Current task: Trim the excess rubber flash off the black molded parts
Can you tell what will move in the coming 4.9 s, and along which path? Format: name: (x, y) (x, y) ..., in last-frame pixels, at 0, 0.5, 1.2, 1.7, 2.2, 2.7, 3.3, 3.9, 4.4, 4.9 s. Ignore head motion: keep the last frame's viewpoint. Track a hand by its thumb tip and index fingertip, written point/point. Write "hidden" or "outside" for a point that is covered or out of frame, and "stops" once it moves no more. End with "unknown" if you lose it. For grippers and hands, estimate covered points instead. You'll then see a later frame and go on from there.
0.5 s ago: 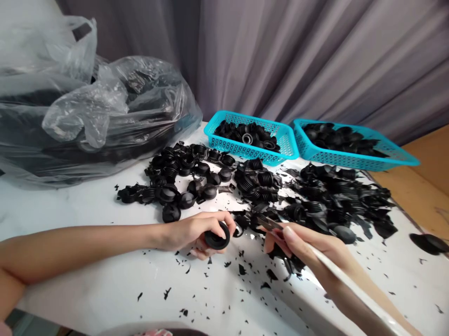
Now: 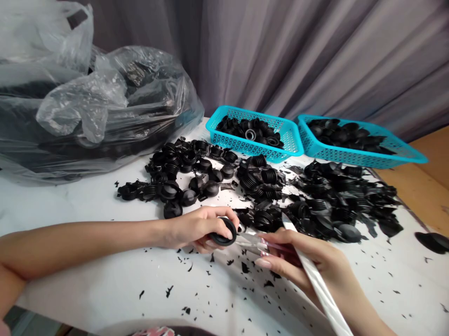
white-handled craft knife: (317, 283) (326, 286) (317, 287) (315, 287) (316, 287) (311, 286) (335, 281) (331, 285) (356, 268) (347, 299)
pink thread snips: (265, 246) (271, 252) (268, 254) (265, 252) (263, 251) (263, 252) (276, 249) (271, 252) (280, 244) (288, 235)
black ribbed rubber boot: (223, 231) (223, 231) (224, 234) (223, 234) (224, 234) (223, 236) (226, 234) (220, 232) (241, 244) (250, 244)
left hand: (234, 236)/(234, 230) (236, 237)/(234, 230) (238, 242)/(234, 236) (236, 242)/(233, 236) (235, 242)/(232, 236) (236, 246)/(233, 238) (237, 241)/(236, 235) (228, 206)/(231, 241) (247, 253)/(250, 239) (256, 265)/(255, 237)
right hand: (256, 254)/(258, 246) (268, 256)/(274, 260) (260, 258)/(261, 260) (258, 254)/(264, 263) (257, 255)/(258, 258) (259, 255)/(256, 258) (268, 253)/(274, 260) (263, 260)/(275, 262) (288, 224)/(277, 223) (259, 247)/(267, 244)

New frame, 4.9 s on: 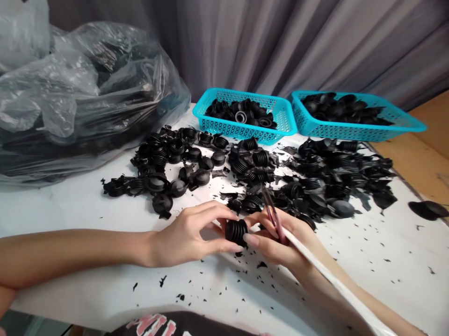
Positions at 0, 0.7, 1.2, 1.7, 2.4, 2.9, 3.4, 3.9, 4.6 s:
white-handled craft knife: (330, 277) (349, 276) (344, 276) (345, 258) (330, 266) (324, 269) (322, 270) (317, 273) (309, 274)
pink thread snips: (275, 218) (283, 212) (275, 214) (272, 209) (266, 226) (261, 233) (259, 238) stops
black ribbed rubber boot: (236, 231) (239, 235) (235, 239) (235, 242) (221, 232) stops
left hand: (242, 252)/(242, 223) (242, 248)/(241, 228) (238, 248)/(238, 229) (236, 238)/(234, 237) (228, 229)/(220, 230) (222, 232)/(220, 230) stops
right hand: (242, 234)/(255, 230) (251, 232)/(259, 235) (245, 238)/(249, 234) (249, 237)/(249, 236) (255, 231)/(255, 233) (249, 240)/(248, 241) (248, 243)/(242, 241) (245, 243)/(241, 244) (249, 244)/(244, 245)

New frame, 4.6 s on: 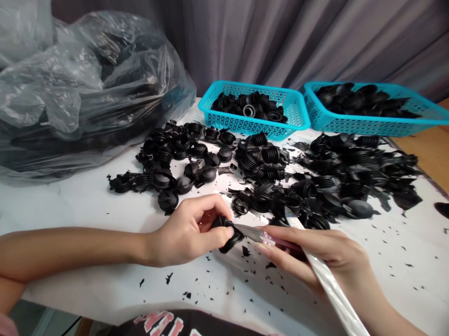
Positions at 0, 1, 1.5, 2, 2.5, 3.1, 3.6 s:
white-handled craft knife: (326, 278) (339, 279) (337, 278) (345, 275) (361, 268) (337, 284) (367, 264)
pink thread snips: (269, 240) (270, 238) (270, 236) (279, 234) (278, 208) (299, 222) (297, 210)
black ribbed rubber boot: (226, 233) (227, 230) (227, 230) (229, 229) (233, 218) (244, 231) (246, 238)
left hand: (232, 230)/(227, 227) (232, 224)/(229, 221) (232, 226)/(228, 221) (233, 225)/(228, 221) (242, 209)/(236, 213) (257, 254)/(237, 225) (253, 247)/(234, 244)
right hand: (259, 244)/(253, 244) (259, 243)/(255, 249) (259, 242)/(250, 241) (265, 238)/(260, 242) (281, 214)/(278, 231) (254, 236)/(289, 235) (260, 224)/(289, 228)

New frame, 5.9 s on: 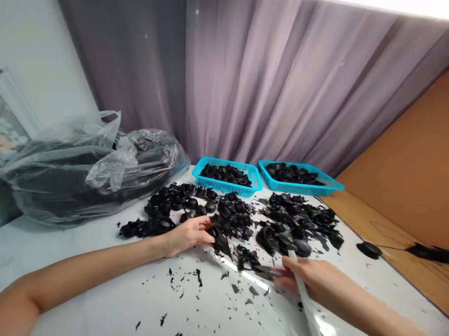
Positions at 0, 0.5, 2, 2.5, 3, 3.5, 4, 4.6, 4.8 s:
white-handled craft knife: (305, 299) (278, 225) (260, 247) (267, 229) (269, 238) (257, 269) (269, 259) (247, 260) (248, 265)
right hand: (277, 270)/(288, 278) (235, 212)/(222, 217) (224, 227)/(219, 231) (227, 223)/(227, 233) (229, 226)/(229, 236) (234, 240)/(225, 242) (244, 231)/(243, 246) (224, 236)/(230, 239) (227, 238)/(231, 251)

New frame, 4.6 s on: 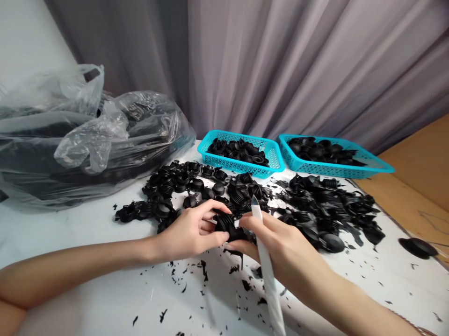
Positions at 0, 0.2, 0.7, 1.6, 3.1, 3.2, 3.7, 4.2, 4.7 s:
white-handled craft knife: (267, 271) (266, 274) (285, 270) (251, 247) (255, 255) (254, 257) (275, 241) (288, 227) (261, 255)
black ribbed rubber molding with ragged flash: (227, 227) (229, 227) (230, 228) (227, 229) (230, 226) (231, 227) (218, 199) (229, 235) (236, 233)
left hand: (230, 235)/(230, 216) (230, 230)/(232, 216) (226, 231)/(230, 216) (227, 237)/(231, 221) (238, 232)/(225, 223) (242, 233)/(224, 224) (222, 202)/(209, 203) (231, 217)/(223, 218) (235, 222)/(227, 221)
right hand: (237, 237)/(242, 235) (238, 235)/(242, 249) (246, 231)/(250, 244) (239, 228)/(233, 230) (245, 240)/(240, 247) (245, 241)/(237, 247) (258, 223)/(260, 231) (271, 210)/(271, 215) (241, 233)/(255, 245)

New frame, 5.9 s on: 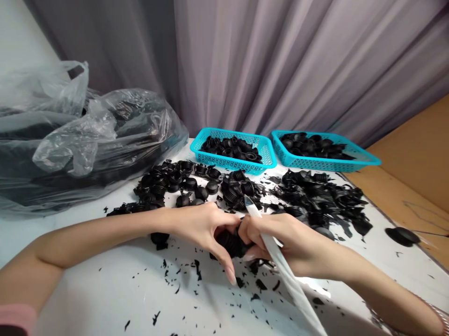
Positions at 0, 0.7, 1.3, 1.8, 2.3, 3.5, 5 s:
white-handled craft knife: (283, 267) (273, 274) (333, 248) (310, 219) (327, 217) (283, 268) (295, 230)
black ribbed rubber molding with ragged flash: (233, 243) (229, 244) (224, 243) (215, 242) (210, 248) (206, 251) (215, 256)
left hand: (239, 279)/(232, 247) (235, 282)/(230, 252) (247, 259)/(220, 242) (235, 238)/(215, 227) (236, 238)/(220, 230) (231, 231)/(215, 229) (236, 240)/(225, 238)
right hand: (245, 248)/(267, 253) (249, 259)/(265, 263) (253, 233)/(293, 230) (252, 206)/(280, 203) (261, 202)/(252, 208) (242, 235)/(234, 248) (236, 226)/(247, 243)

